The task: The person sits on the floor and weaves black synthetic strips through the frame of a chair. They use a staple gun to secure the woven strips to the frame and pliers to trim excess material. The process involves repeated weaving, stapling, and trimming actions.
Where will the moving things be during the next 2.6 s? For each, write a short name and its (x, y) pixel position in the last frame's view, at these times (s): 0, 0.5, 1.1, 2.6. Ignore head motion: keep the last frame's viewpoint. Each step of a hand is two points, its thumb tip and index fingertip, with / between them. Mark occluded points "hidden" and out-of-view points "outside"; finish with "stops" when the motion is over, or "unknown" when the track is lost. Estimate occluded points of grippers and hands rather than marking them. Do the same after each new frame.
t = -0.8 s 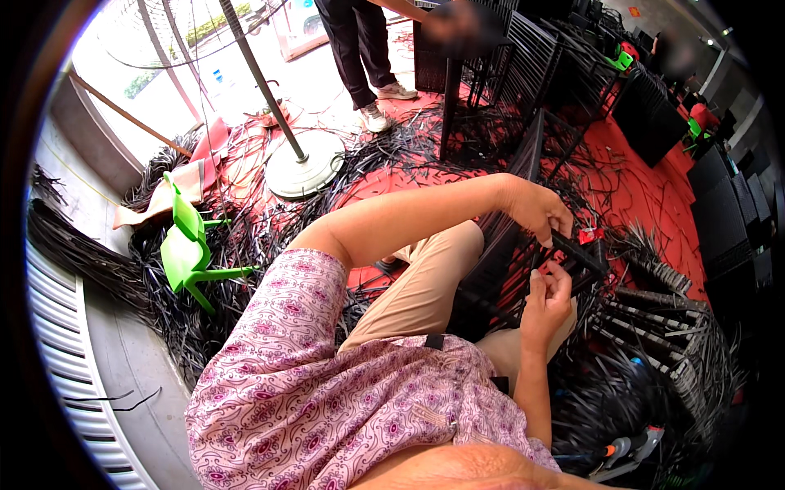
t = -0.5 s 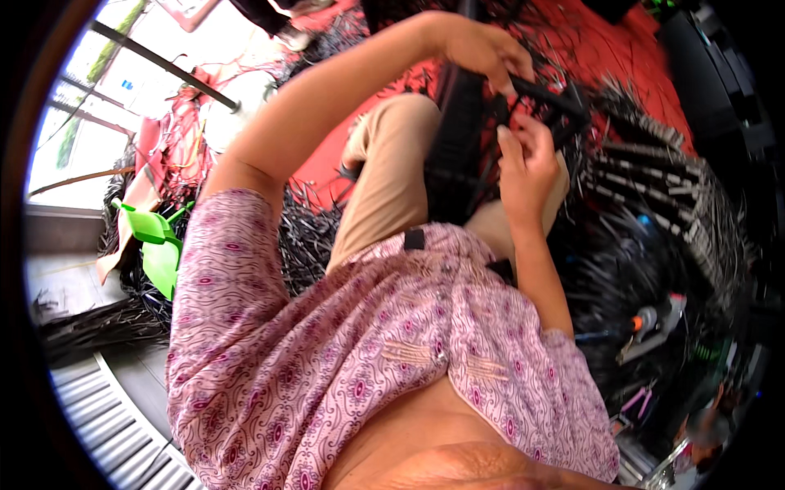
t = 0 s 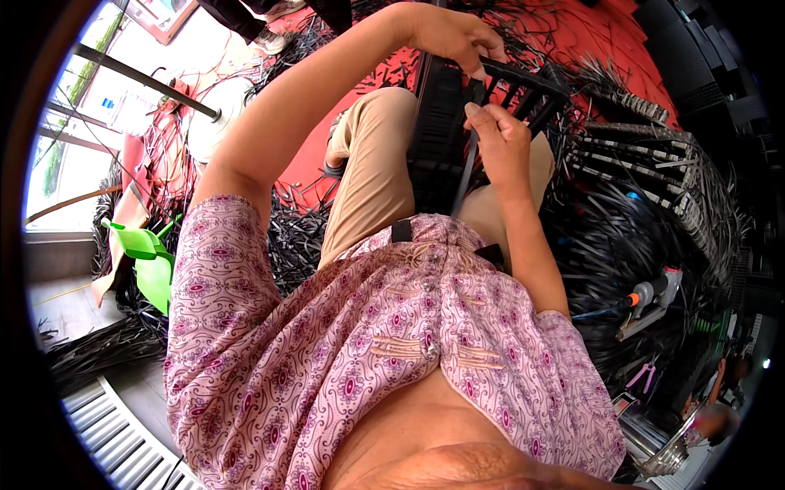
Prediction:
black synthetic weaving strip: (471, 153) (490, 158) (508, 155) hidden
left hand: (474, 79)/(496, 73) (470, 76)/(486, 53) (485, 75)/(498, 50) (492, 57)/(470, 53)
right hand: (467, 106)/(471, 127) (494, 92)/(485, 122) (509, 82)/(498, 109) (651, 275)/(657, 291)

